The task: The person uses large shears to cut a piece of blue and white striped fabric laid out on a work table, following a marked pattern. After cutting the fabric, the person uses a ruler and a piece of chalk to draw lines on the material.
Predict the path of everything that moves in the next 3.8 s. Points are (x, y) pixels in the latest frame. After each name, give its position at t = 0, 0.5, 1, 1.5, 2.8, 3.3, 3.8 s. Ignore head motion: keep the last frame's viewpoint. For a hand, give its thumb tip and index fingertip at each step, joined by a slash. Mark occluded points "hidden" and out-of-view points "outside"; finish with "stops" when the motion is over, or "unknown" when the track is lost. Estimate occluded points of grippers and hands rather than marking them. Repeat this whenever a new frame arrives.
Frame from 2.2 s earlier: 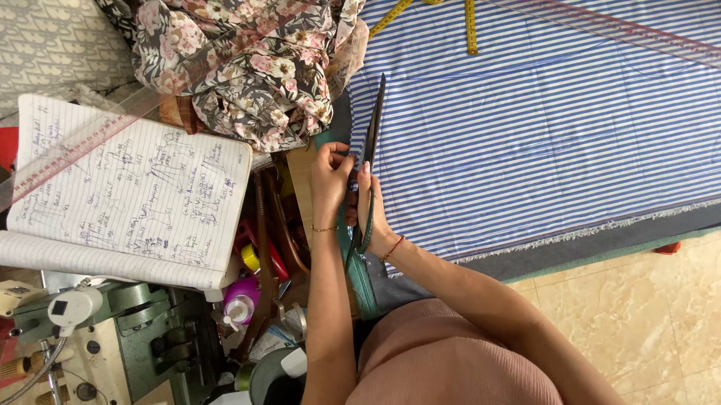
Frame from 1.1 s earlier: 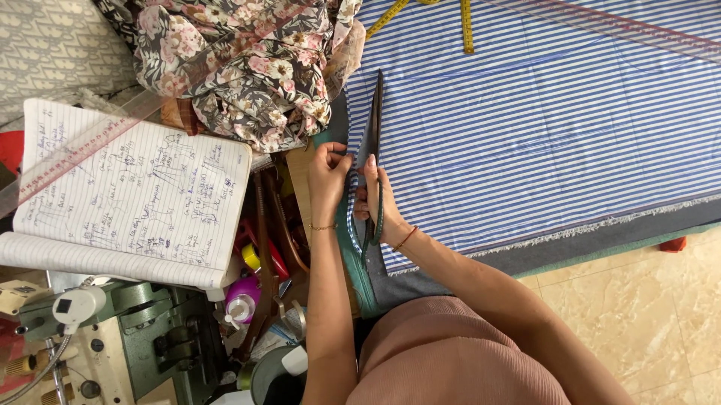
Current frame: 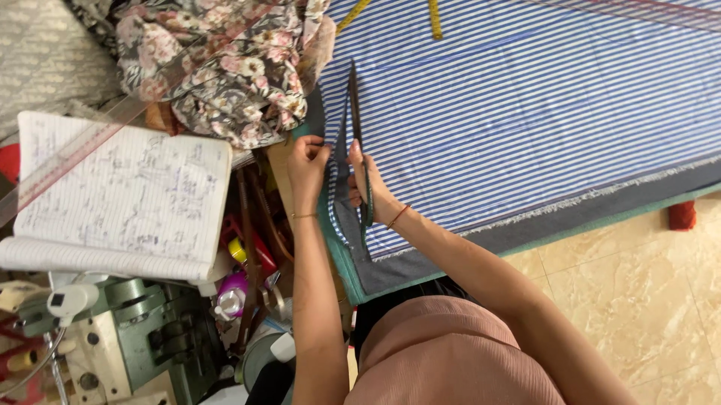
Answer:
large black shears with green handles: (359, 146) (509, 241) outside outside outside outside outside
narrow blue striped fabric offcut: (331, 152) (336, 209) (320, 188) stops
left hand: (328, 146)/(322, 141) (377, 161)/(357, 152) (605, 205)/(599, 179) (693, 202)/(696, 165) outside outside outside
right hand: (354, 143)/(347, 163) (518, 258)/(493, 245) outside/(702, 269) outside outside outside outside

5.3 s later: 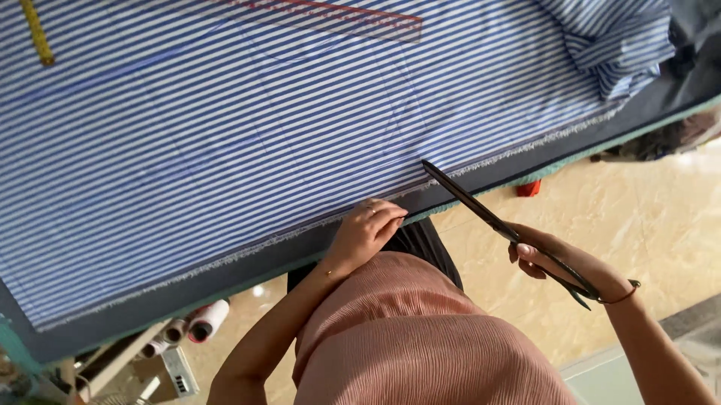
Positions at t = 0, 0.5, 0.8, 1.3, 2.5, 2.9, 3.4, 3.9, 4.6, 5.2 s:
large black shears with green handles: (500, 227) (506, 188) (501, 161) (487, 147) (451, 157) (448, 155) (409, 168) (385, 175) (355, 181) (338, 186)
frayed striped selvage strip: hidden hidden hidden (404, 170) (405, 167) (404, 164) (406, 160) (407, 155) stops
left hand: (405, 227)/(406, 218) (384, 220)/(386, 204) (372, 214)/(366, 200) (378, 190)/(393, 188) (381, 187)/(393, 186) stops
right hand: (516, 248)/(495, 229) (538, 202)/(504, 197) (534, 165)/(493, 164) (515, 149)/(486, 155) (474, 161)/(445, 156) (470, 161)/(441, 154) (429, 173)/(409, 167) (404, 180)/(391, 176) (371, 188)/(364, 172) (350, 193)/(346, 173)

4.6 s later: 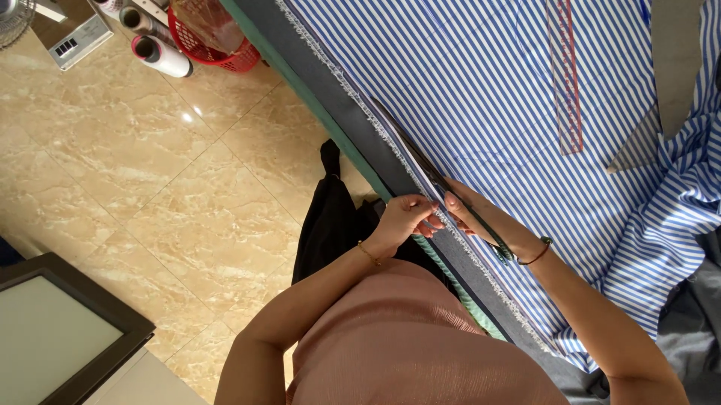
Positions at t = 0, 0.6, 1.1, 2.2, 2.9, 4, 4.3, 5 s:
large black shears with green handles: (438, 180) (428, 164) (419, 154) (407, 147) (401, 136) (463, 197) (469, 250) (448, 319)
frayed striped selvage strip: (437, 209) (439, 208) (439, 209) (399, 162) (396, 153) (447, 219) stops
left hand: (434, 203)/(438, 211) (436, 205)/(438, 216) (437, 206)/(438, 217) (346, 85)/(341, 96) (348, 88)/(346, 100) (396, 84)/(397, 61) (446, 123)/(464, 98) (455, 241)/(485, 236)
right hand: (449, 200)/(442, 183) (437, 181)/(433, 166) (427, 168)/(420, 167) (414, 159)/(419, 178) (406, 146)/(405, 165) (457, 217)/(460, 190) (454, 264)/(469, 236) (446, 335)/(441, 315)

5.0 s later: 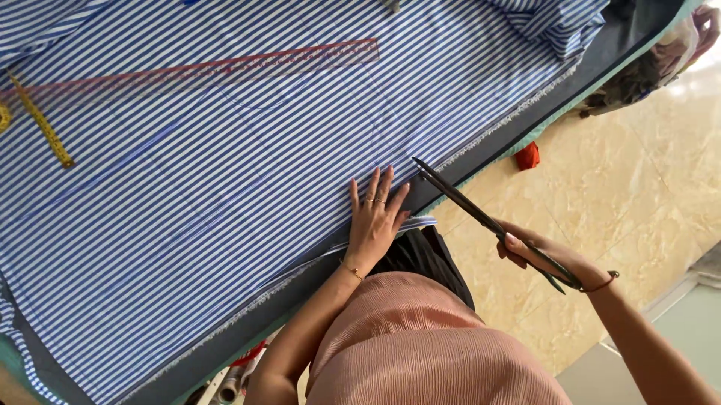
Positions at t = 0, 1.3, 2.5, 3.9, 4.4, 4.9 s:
large black shears with green handles: (491, 225) (498, 109) (471, 113) stops
left hand: (408, 213)/(406, 183) (436, 207)/(417, 177) (445, 205)/(414, 173) stops
right hand: (505, 239)/(488, 225) (518, 103)/(532, 100) (497, 108)/(472, 112) (491, 106)/(471, 112) (491, 110)/(471, 120) (490, 114)/(470, 124)

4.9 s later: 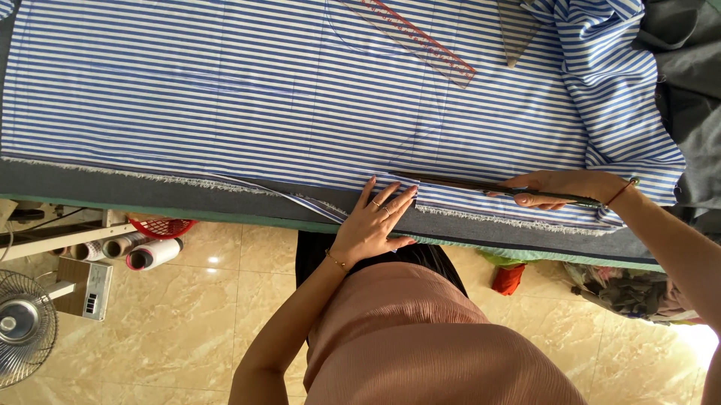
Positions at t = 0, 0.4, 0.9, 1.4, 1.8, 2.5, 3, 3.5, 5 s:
large black shears with green handles: (495, 188) (497, 191) (460, 267) (407, 277) (407, 310) (280, 195) (68, 117) (61, 93) outside
narrow blue striped fabric offcut: hidden hidden hidden (13, 60) (13, 60) (13, 60) (56, 42) hidden (61, 30)
left hand: (416, 243)/(411, 196) (417, 244)/(412, 195) (389, 222)/(386, 184) (376, 225)/(389, 190) (374, 235)/(389, 202) (169, 142)/(153, 131) (2, 73)/outside outside outside
right hand: (510, 202)/(488, 199) (516, 201)/(496, 201) (470, 297)/(455, 269) (405, 299)/(397, 277) (390, 339)/(402, 313) (284, 230)/(288, 184) (75, 108)/(77, 153) (59, 81)/(84, 131) outside/(74, 24)

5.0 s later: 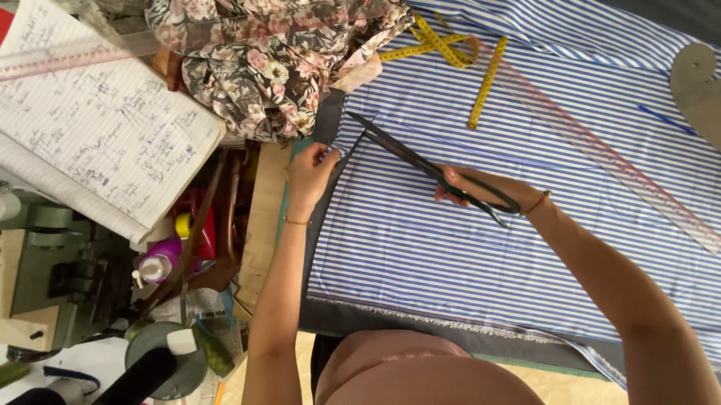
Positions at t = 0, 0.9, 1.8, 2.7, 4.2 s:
large black shears with green handles: (434, 171) (476, 299) outside outside outside
narrow blue striped fabric offcut: (336, 152) (274, 193) stops
left hand: (337, 151)/(334, 156) (377, 220)/(353, 195) (640, 384)/(655, 349) (669, 364)/(669, 361) (675, 371)/(675, 368)
right hand: (445, 171)/(429, 191) (501, 320)/(471, 323) outside outside outside

